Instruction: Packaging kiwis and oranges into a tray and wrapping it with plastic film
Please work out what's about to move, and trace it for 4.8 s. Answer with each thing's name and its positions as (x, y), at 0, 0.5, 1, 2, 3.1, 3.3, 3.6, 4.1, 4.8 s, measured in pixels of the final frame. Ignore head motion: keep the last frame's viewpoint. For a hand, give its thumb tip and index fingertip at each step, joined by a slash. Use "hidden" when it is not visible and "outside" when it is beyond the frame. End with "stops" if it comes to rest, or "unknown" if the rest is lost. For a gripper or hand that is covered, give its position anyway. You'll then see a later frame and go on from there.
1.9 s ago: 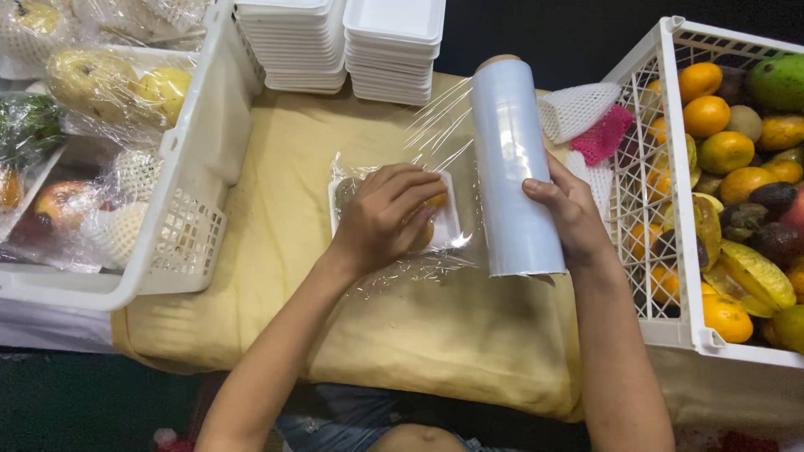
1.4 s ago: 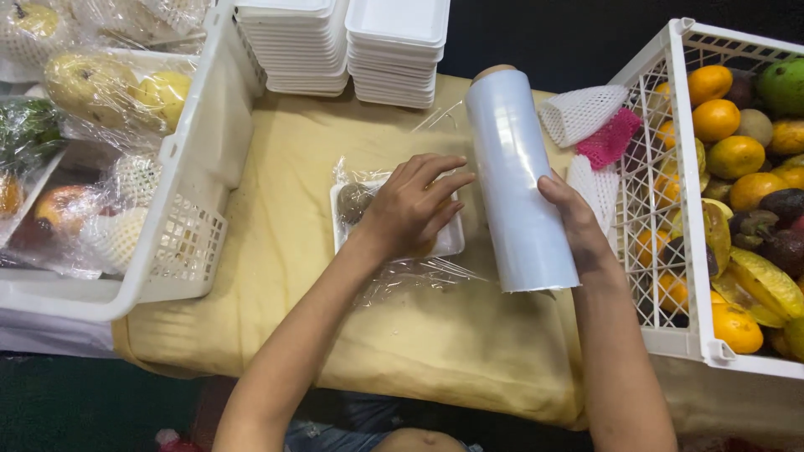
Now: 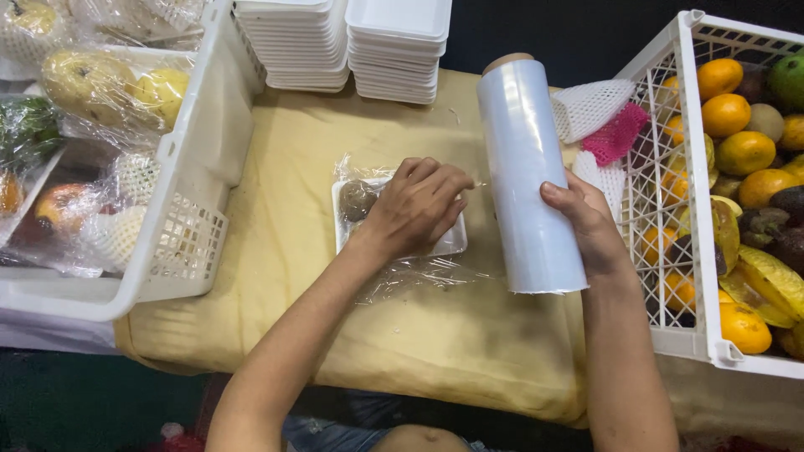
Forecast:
roll of plastic film: (531, 175) (530, 169) (531, 172) (535, 175) (536, 168) (535, 169) (532, 175) (559, 191) (565, 214)
white tray of kiwis and oranges: (398, 217) (399, 217) (401, 220) (405, 218) (415, 216) stops
left hand: (467, 201)/(466, 188) (469, 208)/(460, 203) (472, 182)/(478, 159) (495, 212)/(485, 209) (484, 273)/(480, 276) (489, 280)/(483, 264) (470, 308)/(465, 311) (493, 191)/(488, 189) (484, 126)/(478, 154)
right hand: (541, 189)/(527, 169) (541, 186)/(532, 167) (542, 187)/(529, 171) (541, 185)/(529, 178) (539, 179)/(532, 167) (538, 177)/(530, 170) (530, 186)/(527, 173) (567, 205)/(558, 186) (580, 232)/(557, 202)

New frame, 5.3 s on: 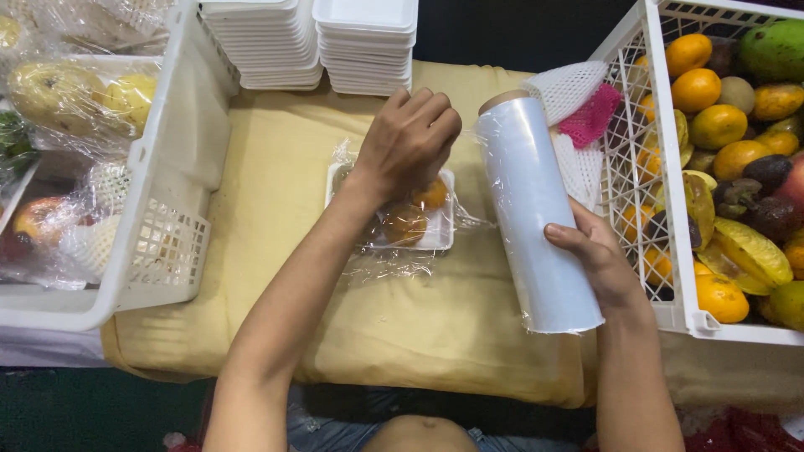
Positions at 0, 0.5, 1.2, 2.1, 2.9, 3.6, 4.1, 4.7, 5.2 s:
roll of plastic film: (539, 213) (538, 220) (549, 260) (544, 232) stops
left hand: (450, 124)/(445, 132) (462, 95)/(451, 130) (406, 76)/(418, 88) (491, 99)/(493, 90) (439, 170)/(433, 164) (453, 141)/(445, 139) (441, 125)/(436, 127) (445, 128)/(436, 132) (441, 128)/(434, 134)
right hand: (544, 229)/(533, 206) (552, 236)/(533, 206) (564, 279)/(544, 240) (462, 236)/(517, 188) (470, 230)/(480, 207) (478, 236)/(481, 218) (482, 230)/(487, 213) (475, 231)/(479, 218) (462, 222)/(472, 207)

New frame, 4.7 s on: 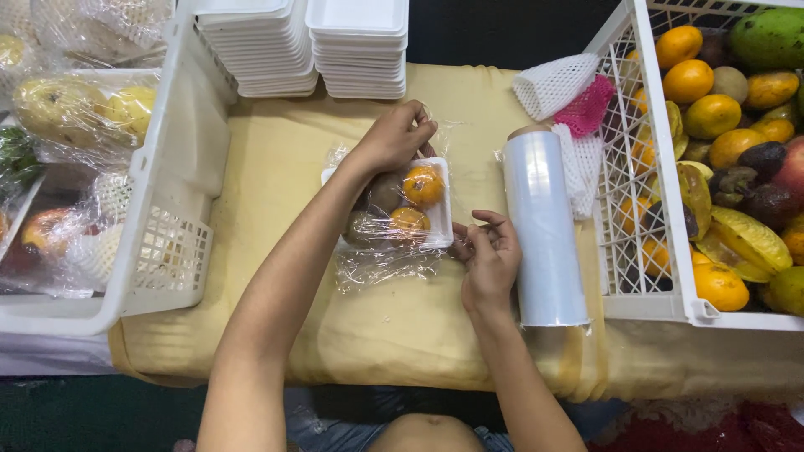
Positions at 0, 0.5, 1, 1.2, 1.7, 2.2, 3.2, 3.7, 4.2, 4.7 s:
left hand: (439, 127)/(430, 132) (434, 128)/(428, 134) (428, 120)/(425, 126) (425, 119)/(422, 124) (430, 121)/(427, 126) (424, 125)/(435, 106) (396, 162)/(395, 160) (394, 157)/(391, 157) (389, 155)/(391, 145) (374, 175)/(380, 173)
right hand: (471, 228)/(475, 215) (458, 219)/(467, 204) (471, 198)/(460, 186) (438, 188)/(470, 144) (431, 146)/(437, 130) (446, 156)/(446, 143) (453, 156)/(465, 151) (451, 158)/(465, 126) (420, 175)/(418, 177) (433, 172)/(430, 183)

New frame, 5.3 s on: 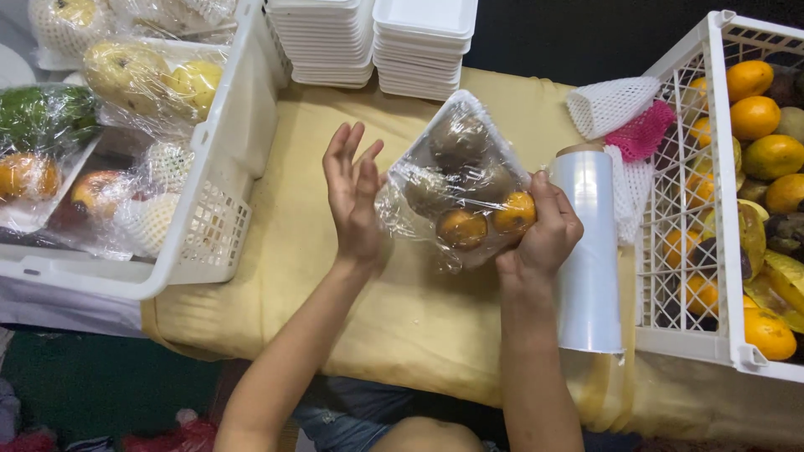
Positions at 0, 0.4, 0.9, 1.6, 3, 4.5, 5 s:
white tray of kiwis and oranges: (460, 182) (458, 170) (440, 219) (447, 225) (450, 235) (419, 179) (382, 201)
left hand: (366, 161)/(345, 125) (458, 200)/(377, 142) (440, 245)/(449, 113) (427, 229)/(423, 192) (410, 203)/(434, 213) (364, 213)/(371, 172) (345, 186)/(360, 180)
right hand: (542, 175)/(529, 184) (535, 190)/(524, 184) (450, 221)/(523, 133) (487, 191)/(489, 199) (503, 216)/(478, 215) (449, 186)/(482, 146) (415, 195)/(417, 176)

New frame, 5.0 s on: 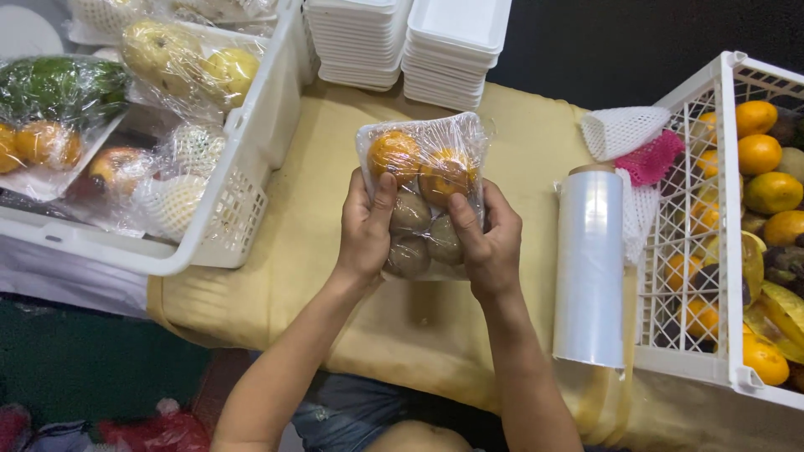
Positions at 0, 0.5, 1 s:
white tray of kiwis and oranges: (422, 196) (372, 185) (229, 125)
left hand: (393, 177)/(404, 173) (332, 177)/(226, 102) (137, 85)/(129, 71)
right hand: (454, 193)/(454, 175) (427, 161)/(409, 169) (332, 80)/(303, 69)

